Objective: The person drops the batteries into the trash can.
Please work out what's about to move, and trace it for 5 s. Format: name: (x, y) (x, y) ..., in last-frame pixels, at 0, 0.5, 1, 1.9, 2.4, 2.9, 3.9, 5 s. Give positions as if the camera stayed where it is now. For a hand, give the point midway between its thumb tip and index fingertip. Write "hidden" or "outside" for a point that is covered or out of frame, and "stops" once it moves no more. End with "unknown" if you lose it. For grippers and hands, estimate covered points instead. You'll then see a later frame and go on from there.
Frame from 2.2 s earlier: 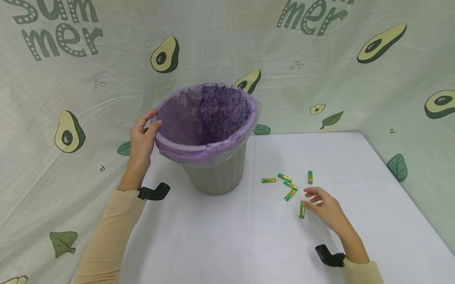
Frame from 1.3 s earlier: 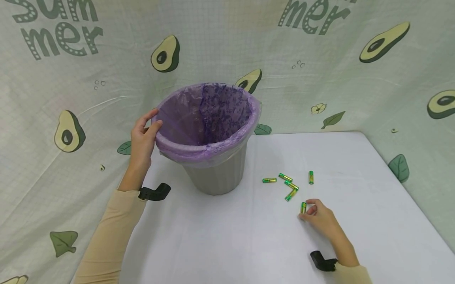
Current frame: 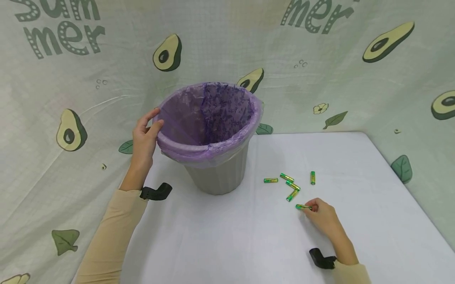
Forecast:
green and gold battery: (303, 207) (302, 179) (285, 140) (257, 108) (254, 107) hidden hidden hidden
right hand: (310, 211) (300, 179) (291, 140) (262, 103) (256, 103) (258, 106) (275, 120) (304, 158)

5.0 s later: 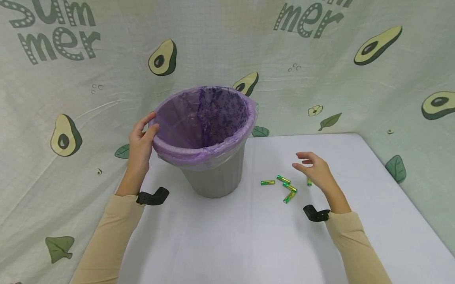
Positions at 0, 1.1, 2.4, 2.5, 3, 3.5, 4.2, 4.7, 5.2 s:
green and gold battery: (309, 180) (309, 179) (306, 177) (305, 177) (307, 175) (302, 159) (281, 133) (256, 123) (231, 132)
right hand: (299, 160) (313, 181) (314, 184) (314, 183) (315, 174) (310, 157) (288, 128) (261, 118) (232, 128)

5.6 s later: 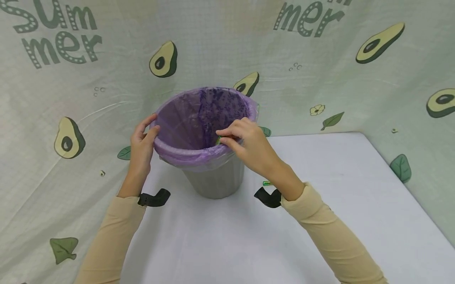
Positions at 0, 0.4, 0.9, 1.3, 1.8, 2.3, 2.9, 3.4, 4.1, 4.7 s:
right hand: (220, 138) (222, 140) (251, 129) (279, 142) (293, 161) (298, 173) (300, 183) (299, 191) (299, 194) (299, 189)

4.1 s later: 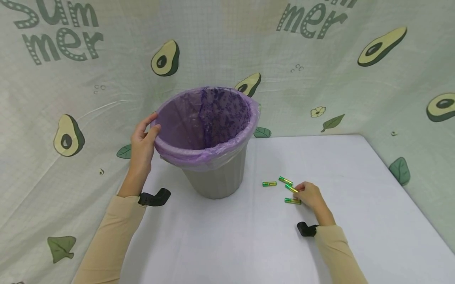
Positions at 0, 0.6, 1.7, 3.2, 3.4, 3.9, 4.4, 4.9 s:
green and gold battery: (292, 189) (292, 187) (285, 168) (227, 132) hidden hidden hidden hidden
right hand: (299, 195) (298, 191) (290, 167) (228, 131) (229, 132) (234, 133) (250, 138) (278, 150)

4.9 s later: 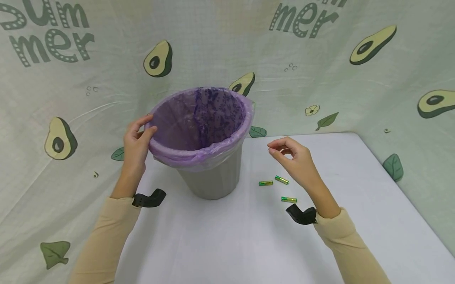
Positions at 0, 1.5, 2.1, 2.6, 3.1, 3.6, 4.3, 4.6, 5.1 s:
green and gold battery: (289, 200) (289, 200) (289, 202) (287, 199) (285, 188) (271, 164) (229, 143) (211, 144) (198, 146)
right hand: (273, 149) (294, 200) (295, 207) (294, 202) (292, 187) (280, 162) (237, 142) (216, 144) (199, 146)

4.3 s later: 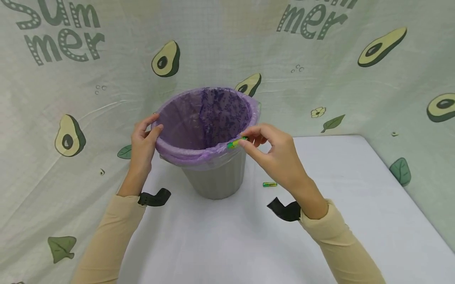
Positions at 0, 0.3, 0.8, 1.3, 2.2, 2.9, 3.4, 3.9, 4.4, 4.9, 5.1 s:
green and gold battery: (237, 143) (219, 144) (206, 145) hidden hidden hidden hidden hidden hidden hidden hidden
right hand: (243, 142) (223, 144) (206, 145) (214, 143) (278, 156) (289, 173) (292, 182) (292, 187) (292, 186) (290, 179) (289, 173)

